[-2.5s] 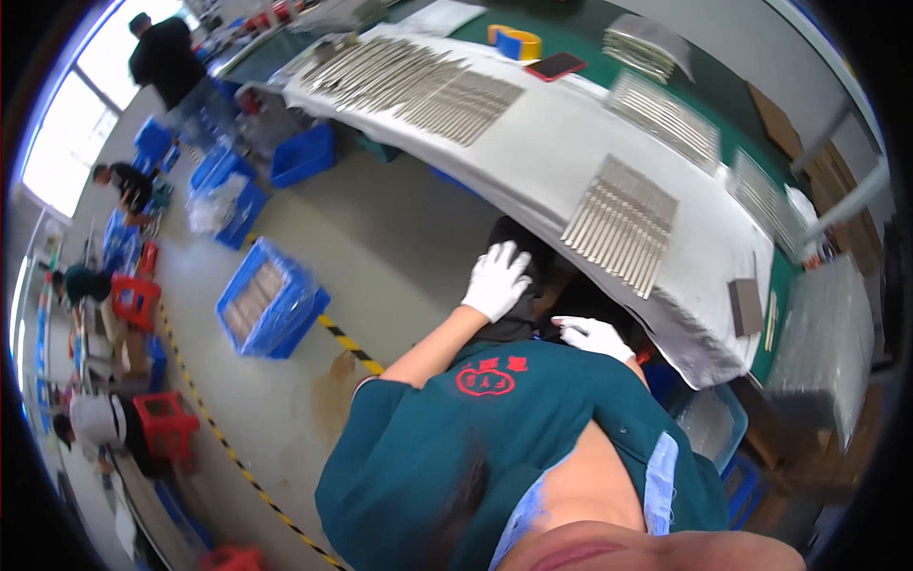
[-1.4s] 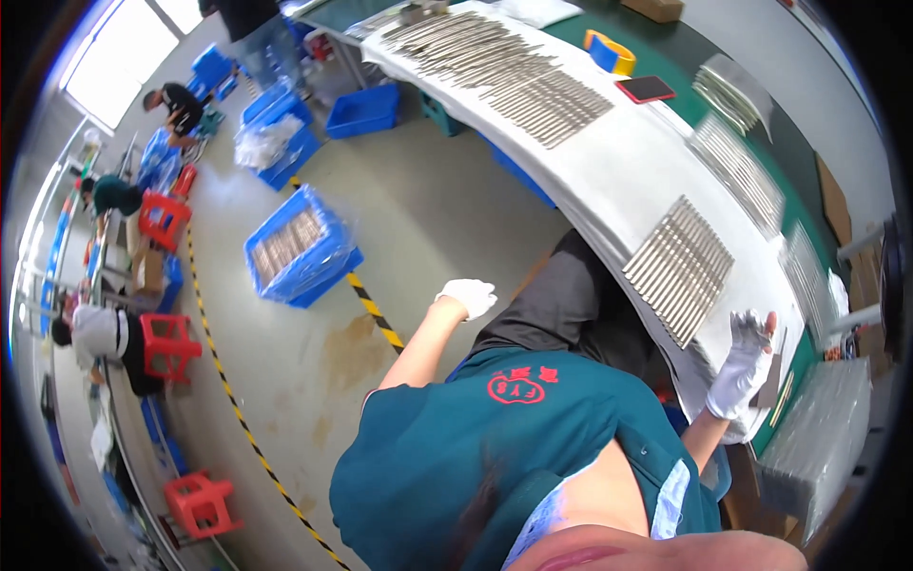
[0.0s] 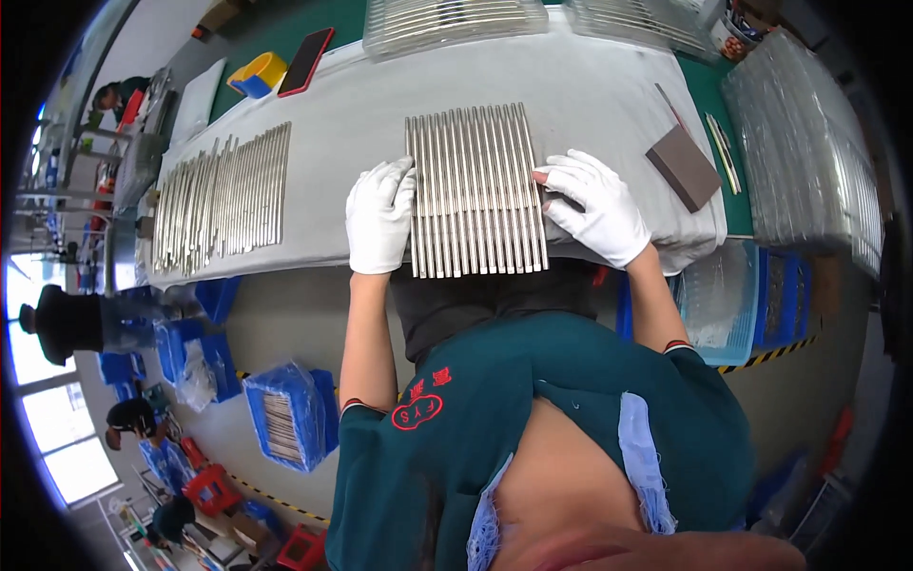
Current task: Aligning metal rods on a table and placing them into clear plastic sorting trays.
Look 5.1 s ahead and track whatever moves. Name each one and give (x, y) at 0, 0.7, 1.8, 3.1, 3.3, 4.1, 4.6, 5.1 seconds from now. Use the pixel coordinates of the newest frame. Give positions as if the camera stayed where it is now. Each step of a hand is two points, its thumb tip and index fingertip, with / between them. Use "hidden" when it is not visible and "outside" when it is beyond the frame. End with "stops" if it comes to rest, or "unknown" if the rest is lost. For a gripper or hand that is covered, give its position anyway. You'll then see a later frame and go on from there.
bunch of metal rods: (474, 190) (491, 185) (480, 187) (478, 194) (480, 194) (473, 195) (478, 193) (464, 210)
dark brown sanding block: (683, 168) (681, 162) (667, 123) stops
left hand: (412, 179)/(407, 164) (273, 327)/(284, 308) (405, 226)/(399, 202) (348, 180)/(345, 157) (343, 177)/(340, 159) (351, 178)/(341, 163) (348, 173)/(342, 162) (337, 172)/(333, 157)
right hand: (553, 205)/(544, 177) (682, 189)/(696, 144) (535, 198)/(512, 151) (483, 181)/(458, 136) (463, 193)/(431, 155) (453, 203)/(422, 170) (468, 203)/(438, 167) (388, 450)/(381, 411)

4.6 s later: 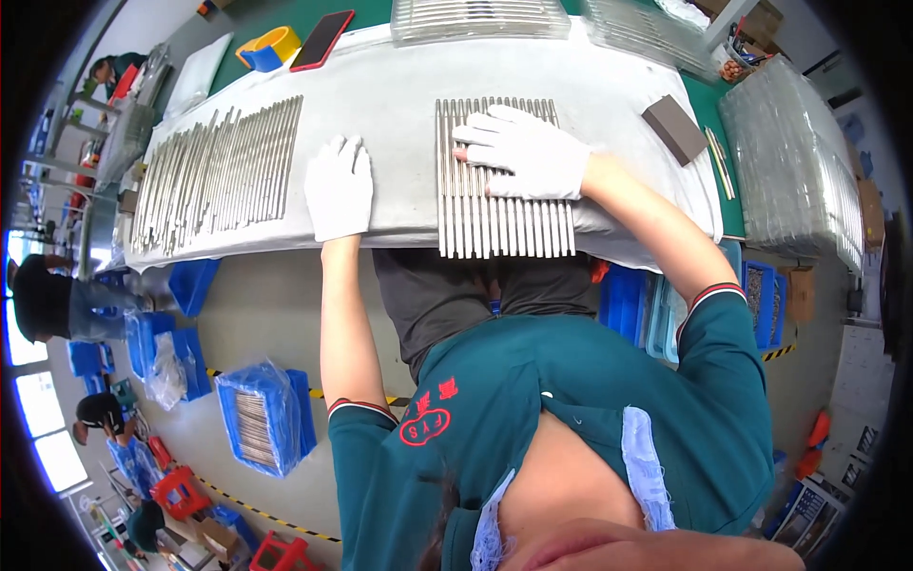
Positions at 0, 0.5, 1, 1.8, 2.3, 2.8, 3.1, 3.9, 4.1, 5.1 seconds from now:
bunch of metal rods: (502, 177) (499, 186) (499, 186) (499, 186) (495, 179) (491, 175) (496, 175) (496, 175) (496, 171) (477, 161)
left hand: (361, 151)/(354, 140) (346, 150)/(343, 135) (349, 148)/(346, 132) (354, 152)/(352, 136) (479, 254)/(451, 192) (486, 251)/(463, 187) (498, 263)/(473, 196) (558, 264)/(553, 193) (539, 249)/(517, 177) (502, 227)/(475, 167)
right hand: (487, 188)/(459, 151) (429, 434)/(420, 389) (536, 542)/(521, 510) (612, 221)/(603, 192) (519, 273)/(516, 201) (508, 259)/(507, 191) (540, 262)/(552, 184) (572, 227)/(566, 182) (565, 220)/(558, 173) (509, 245)/(494, 184)

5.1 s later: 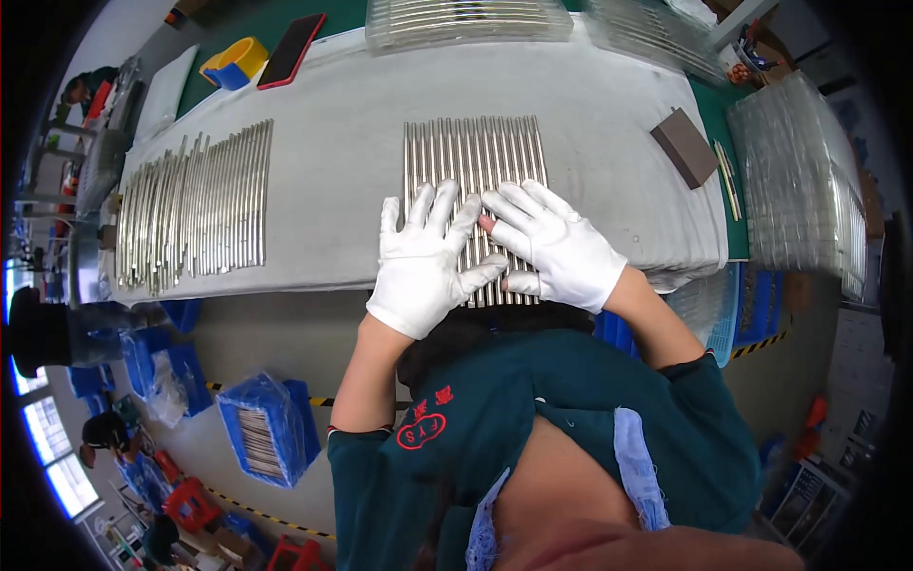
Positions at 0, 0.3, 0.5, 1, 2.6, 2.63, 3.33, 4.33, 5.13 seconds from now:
bunch of metal rods: (474, 207) (450, 208) (463, 208) (475, 208) (438, 212) (439, 213) (476, 211) hidden (483, 210)
left hand: (500, 263)/(470, 197) (445, 259)/(411, 198) (473, 259)/(441, 196) (495, 262)/(468, 199) (357, 233)/(352, 209) (346, 228)/(342, 207) (336, 221)/(332, 203) stops
right hand: (508, 282)/(491, 217) (458, 290)/(431, 227) (485, 286)/(463, 225) (511, 285)/(490, 220) (396, 199)/(359, 163) (385, 210)/(348, 172) (456, 212)/(421, 185) unknown

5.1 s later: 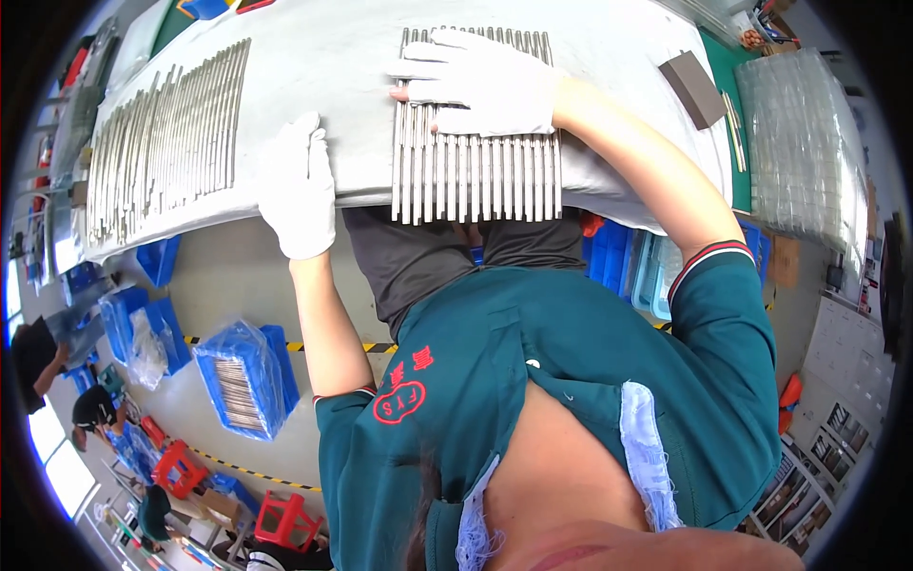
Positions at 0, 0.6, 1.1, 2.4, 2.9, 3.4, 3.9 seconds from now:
bunch of metal rods: (476, 126) (479, 124) (486, 126) (483, 126) (509, 128) (488, 125) (516, 126)
left hand: (311, 137)/(310, 118) (311, 136)/(309, 118) (315, 136)/(313, 117) (306, 141)/(306, 121) (306, 139)/(308, 122) (300, 146)/(309, 125) (294, 151)/(305, 128)
right hand: (433, 120)/(395, 85) (438, 120)/(400, 83) (439, 135)/(402, 101) (428, 137)/(392, 105) (487, 137)/(451, 102) (446, 134)/(409, 102) (509, 150)/(473, 108)

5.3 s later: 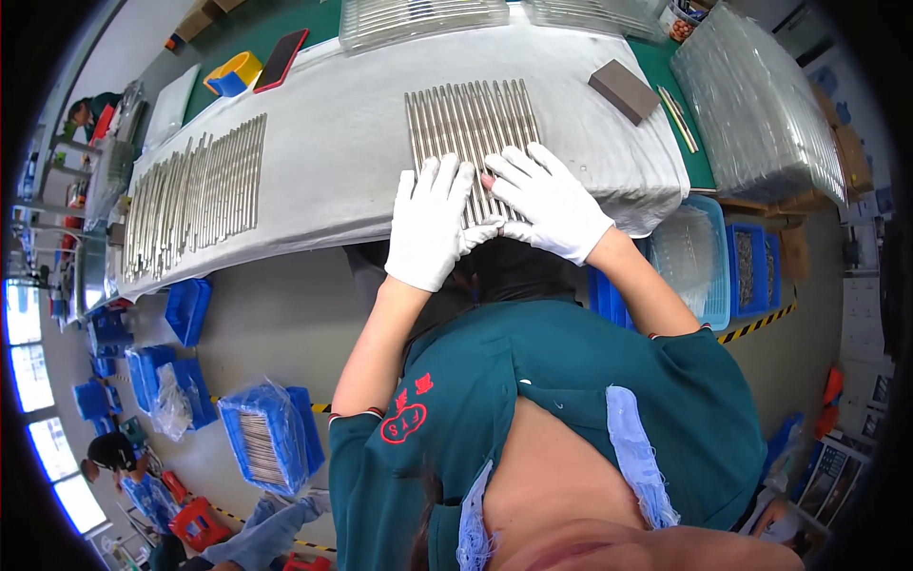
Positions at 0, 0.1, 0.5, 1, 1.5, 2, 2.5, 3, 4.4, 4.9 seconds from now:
bunch of metal rods: (475, 154) (475, 154) (476, 155) (477, 154) (474, 156) (475, 155) (436, 162) (417, 166) (425, 158) (369, 59)
left hand: (496, 225)/(466, 167) (497, 225)/(468, 168) (515, 232)/(488, 167) (505, 226)/(477, 166) (446, 193)/(416, 152) (517, 232)/(486, 169) (405, 248)/(367, 205) (358, 263)/(319, 232) (456, 197)/(479, 171) (347, 9)/(357, 5)
right hand: (501, 228)/(492, 179) (502, 228)/(493, 178) (515, 230)/(508, 172) (525, 227)/(516, 165) (541, 201)/(535, 149) (521, 251)/(503, 187) (483, 255)/(460, 187) (542, 211)/(538, 151) (485, 181)/(467, 140) (352, 49)/(356, 42)

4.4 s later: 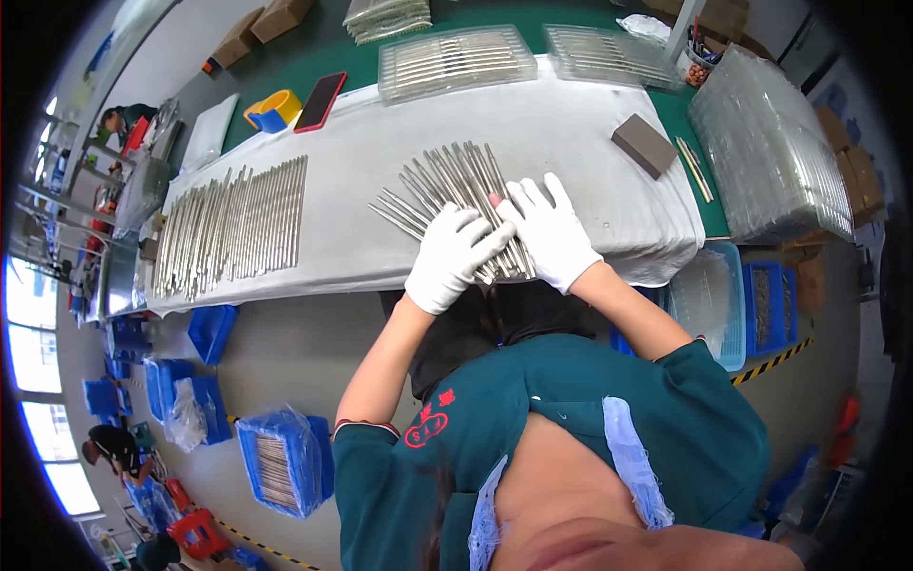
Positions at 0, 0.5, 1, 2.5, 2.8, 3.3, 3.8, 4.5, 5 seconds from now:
bunch of metal rods: (459, 210) (409, 111) (402, 124) (422, 149) (398, 162) (430, 320) (449, 347) (469, 347) (416, 326)
left hand: (488, 249)/(510, 226) (389, 61)/(398, 57) (424, 94)/(406, 83) (450, 134)/(418, 119) (416, 138)/(399, 132) (452, 315)/(430, 302) (463, 334)/(446, 327) (474, 344)/(462, 326) (420, 304)/(407, 302)
right hand: (514, 233)/(498, 194) (393, 101)/(396, 93) (398, 158)/(392, 143) (425, 222)/(408, 187) (408, 227)/(409, 195) (425, 343)/(412, 327) (434, 352)/(418, 334) (445, 352)/(424, 325) (454, 349)/(438, 317)

